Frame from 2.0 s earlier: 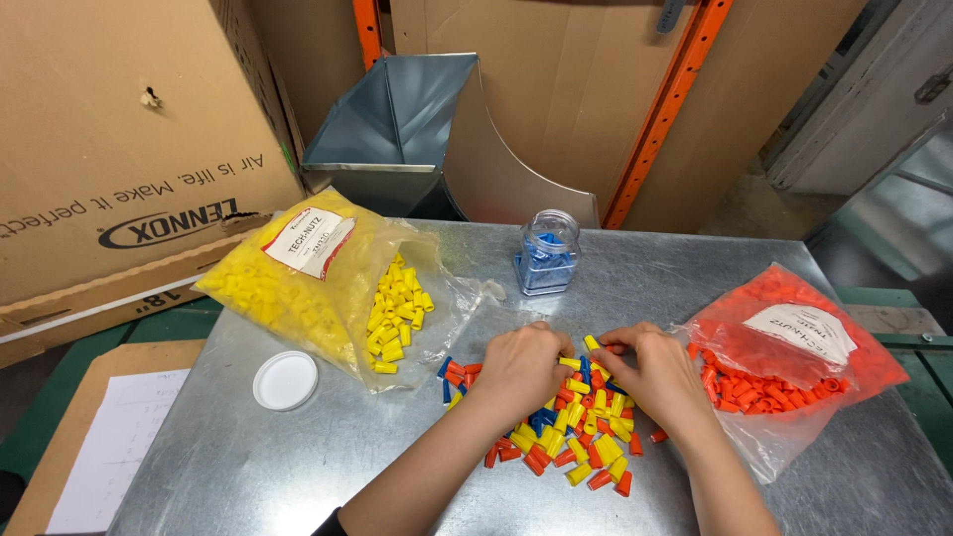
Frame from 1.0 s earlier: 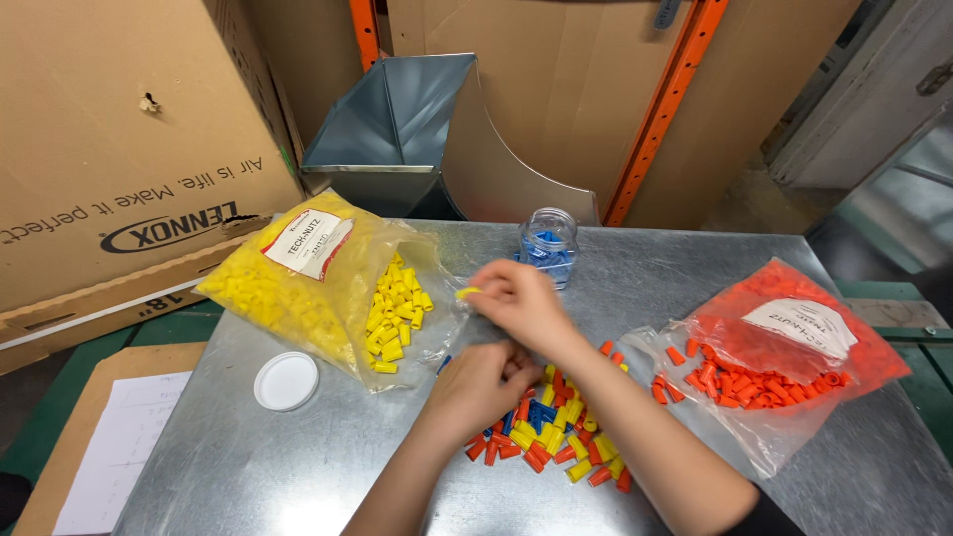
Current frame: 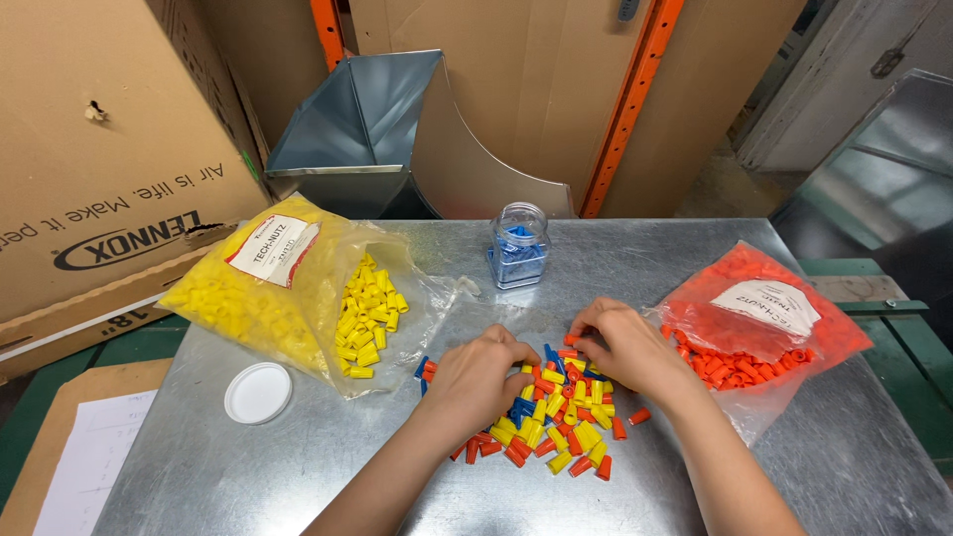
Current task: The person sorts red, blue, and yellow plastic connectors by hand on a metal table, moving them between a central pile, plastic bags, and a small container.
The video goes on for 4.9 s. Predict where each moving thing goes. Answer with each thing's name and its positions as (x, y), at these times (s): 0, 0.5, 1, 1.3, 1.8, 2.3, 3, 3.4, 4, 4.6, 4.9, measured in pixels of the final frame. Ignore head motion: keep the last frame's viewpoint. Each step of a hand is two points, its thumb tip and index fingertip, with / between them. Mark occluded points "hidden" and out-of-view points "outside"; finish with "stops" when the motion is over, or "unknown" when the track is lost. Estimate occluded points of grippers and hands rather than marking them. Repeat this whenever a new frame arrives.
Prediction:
blue plastic connector: (551, 354) (551, 354) (551, 354) (537, 308) (514, 229) hidden hidden hidden hidden hidden hidden
red plastic connector: hidden hidden hidden (532, 375) (517, 351) (561, 311) hidden hidden hidden hidden hidden
left hand: (528, 377)/(538, 361) (533, 369)/(545, 360) (538, 388)/(538, 377) (525, 383)/(518, 376) (513, 360)/(507, 350) (557, 311)/(549, 302) (620, 317)/(618, 309) (516, 351)/(512, 344) (507, 352)/(506, 345) stops
right hand: (583, 346)/(576, 340) (747, 360)/(738, 340) (569, 353)/(561, 337) (552, 357)/(548, 353) (525, 228)/(522, 224) (597, 340)/(584, 326) (671, 396)/(648, 368) (644, 381)/(636, 357) (636, 380)/(629, 362) (734, 358)/(742, 332) (628, 412)/(608, 379)

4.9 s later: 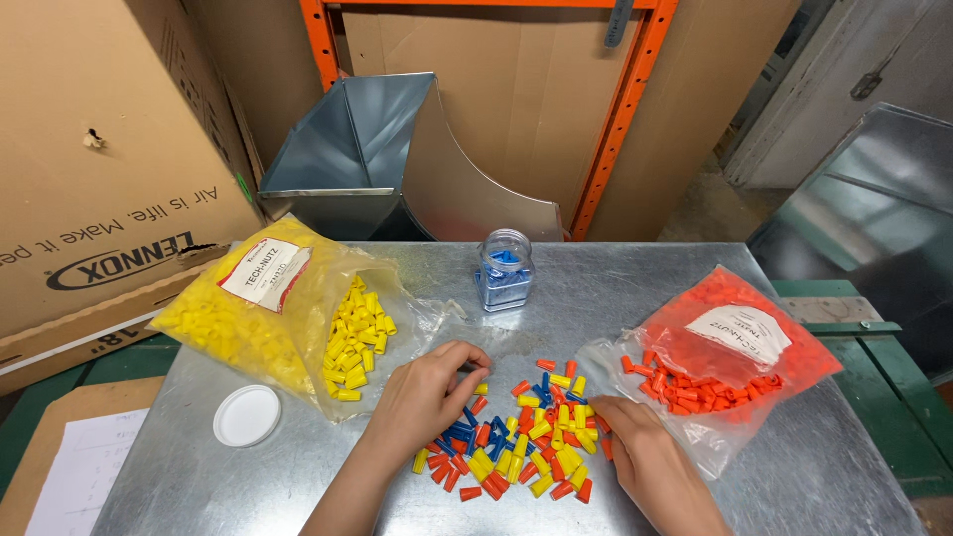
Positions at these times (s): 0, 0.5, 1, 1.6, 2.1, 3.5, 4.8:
yellow plastic connector: (560, 380) (560, 380) (560, 380) (560, 380) (560, 380) hidden (536, 351)
left hand: (486, 376)/(486, 368) (486, 377)/(484, 370) (485, 378)/(490, 363) (483, 379)/(485, 363) (471, 393)/(482, 384) (483, 383)/(493, 366) (485, 383)/(488, 369)
right hand: (607, 435)/(588, 402) (709, 384)/(692, 354) (629, 428)/(619, 404) (634, 442)/(626, 429) (645, 437)/(633, 434) (548, 374)/(549, 367) (542, 361)/(542, 354)

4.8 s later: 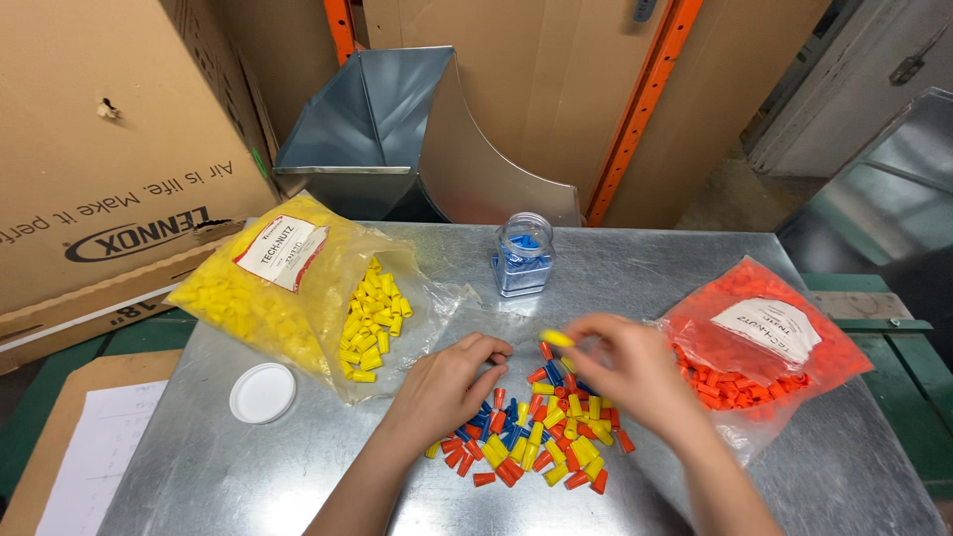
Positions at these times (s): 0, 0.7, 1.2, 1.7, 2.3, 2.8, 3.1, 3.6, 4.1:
yellow plastic connector: hidden hidden (568, 363) (569, 363) (572, 346) (480, 314) hidden hidden hidden
yellow plastic connector: hidden hidden (541, 390) (541, 390) (523, 377) hidden hidden hidden hidden
red plastic connector: hidden hidden hidden (533, 373) (514, 367) (514, 367) (517, 362) (520, 356) hidden
left hand: (503, 369)/(507, 355) (481, 368)/(488, 352) (532, 393)/(540, 378) (528, 372)/(525, 377) (518, 391)/(521, 383) (470, 351)/(460, 346) (487, 367)/(480, 357) (507, 358)/(497, 350) (663, 359)/(660, 346)
right hand: (564, 349)/(563, 341) (551, 363)/(542, 357) (589, 387)/(584, 381) (576, 369)/(576, 355) (582, 365)/(581, 350) (487, 325)/(490, 321) (399, 301)/(393, 290) (559, 363)/(560, 356) (747, 348)/(730, 324)

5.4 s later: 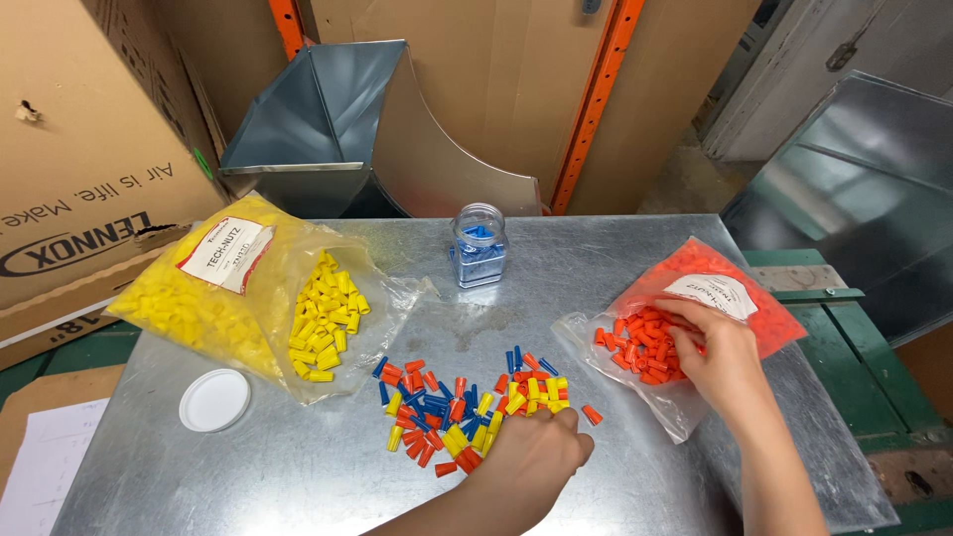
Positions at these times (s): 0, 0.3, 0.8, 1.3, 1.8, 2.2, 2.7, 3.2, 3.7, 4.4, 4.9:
blue plastic connector: (509, 360) (509, 360) (509, 360) (509, 360) (493, 320) hidden hidden hidden hidden hidden hidden
blue plastic connector: (548, 366) (548, 366) (548, 366) (548, 366) (548, 359) (548, 354) (549, 295) hidden hidden hidden hidden
blue plastic connector: (518, 356) (518, 356) (518, 356) (518, 356) (518, 356) (518, 356) (518, 356) (459, 243) hidden hidden hidden
blue plastic connector: hidden hidden hidden hidden hidden hidden hidden hidden hidden (440, 378) (427, 335)
left hand: (530, 468)/(560, 462) (550, 435)/(561, 414) (604, 319)/(604, 309) (483, 342)/(487, 329) (492, 336)/(484, 332) (468, 237)/(474, 215) (503, 359)/(501, 333) (478, 250)/(472, 245) (428, 329)/(441, 320) (430, 392)/(428, 383) (419, 344)/(423, 343)
right hand: (685, 338)/(659, 306) (703, 349)/(681, 330) (609, 440)/(613, 405) (648, 364)/(654, 342) (546, 364)/(546, 363) (544, 364)/(548, 354) (542, 320)/(542, 307) (514, 245)/(506, 231) (477, 397)/(461, 390) (468, 392)/(461, 380) (461, 405)/(448, 387)

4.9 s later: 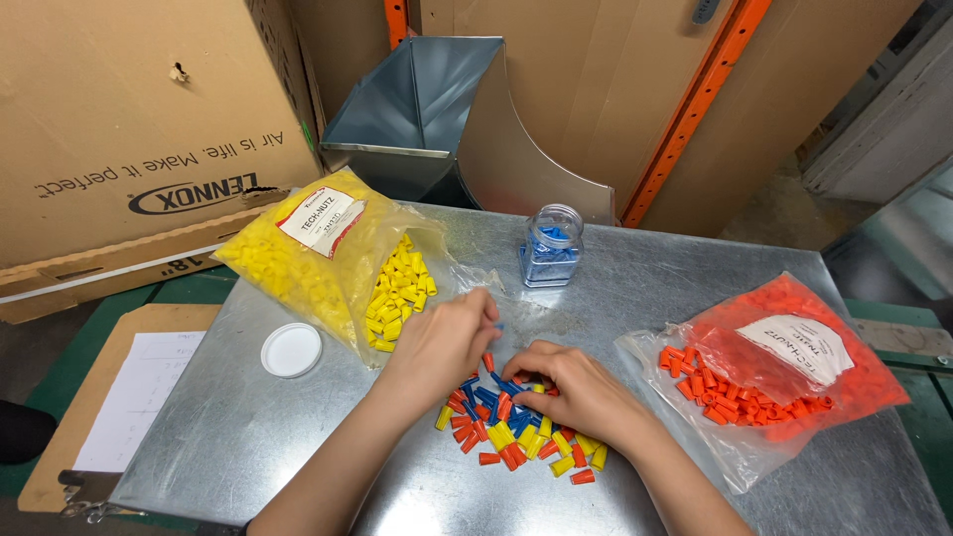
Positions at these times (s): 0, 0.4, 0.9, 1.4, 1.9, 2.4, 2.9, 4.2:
blue plastic connector: (520, 378) (521, 382) (583, 233) hidden hidden hidden hidden hidden
red plastic connector: hidden hidden (538, 358) (538, 358) (560, 335) hidden hidden hidden
left hand: (488, 333)/(492, 333) (555, 225)/(551, 219) (510, 279)/(514, 258) (525, 358)/(547, 339) (551, 344)/(550, 339) (709, 367)/(692, 373) (642, 343)/(646, 329) (516, 421)/(518, 396)
right hand: (519, 400)/(509, 381) (528, 388)/(513, 380) (586, 250)/(583, 224) (592, 344)/(587, 335) (589, 380)/(584, 373) (767, 389)/(754, 360) (691, 437)/(686, 415) (418, 282)/(419, 270)

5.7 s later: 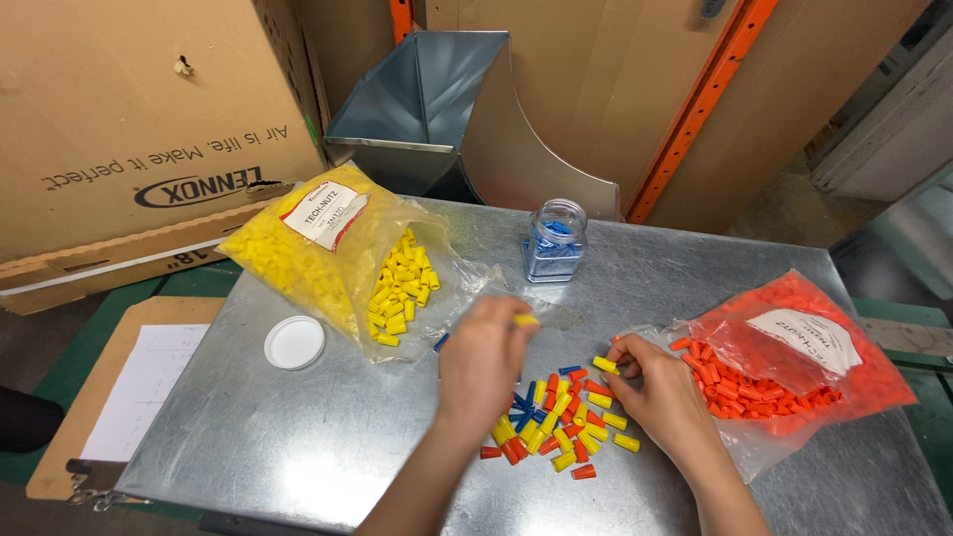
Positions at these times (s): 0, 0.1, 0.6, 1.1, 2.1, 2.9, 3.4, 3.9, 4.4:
yellow plastic connector: (526, 320) (450, 282) hidden hidden hidden hidden hidden hidden hidden
yellow plastic connector: (605, 365) (601, 361) (411, 259) hidden hidden hidden hidden hidden hidden
red plastic connector: hidden hidden hidden hidden hidden (601, 385) (603, 382) (707, 351) hidden
left hand: (542, 333)/(536, 324) (471, 298)/(466, 280) (536, 391)/(528, 384) (546, 378)/(553, 360) (698, 361)/(698, 342) (601, 391)/(601, 379) (598, 388)/(603, 380) (703, 357)/(684, 335) (577, 335)/(564, 305)
right hand: (604, 384)/(611, 368) (600, 378)/(606, 363) (425, 273)/(421, 259) (615, 358)/(617, 343) (675, 424)/(670, 403) (770, 385)/(784, 352) (712, 407)/(692, 388) (718, 407)/(766, 418) (619, 415)/(599, 385)

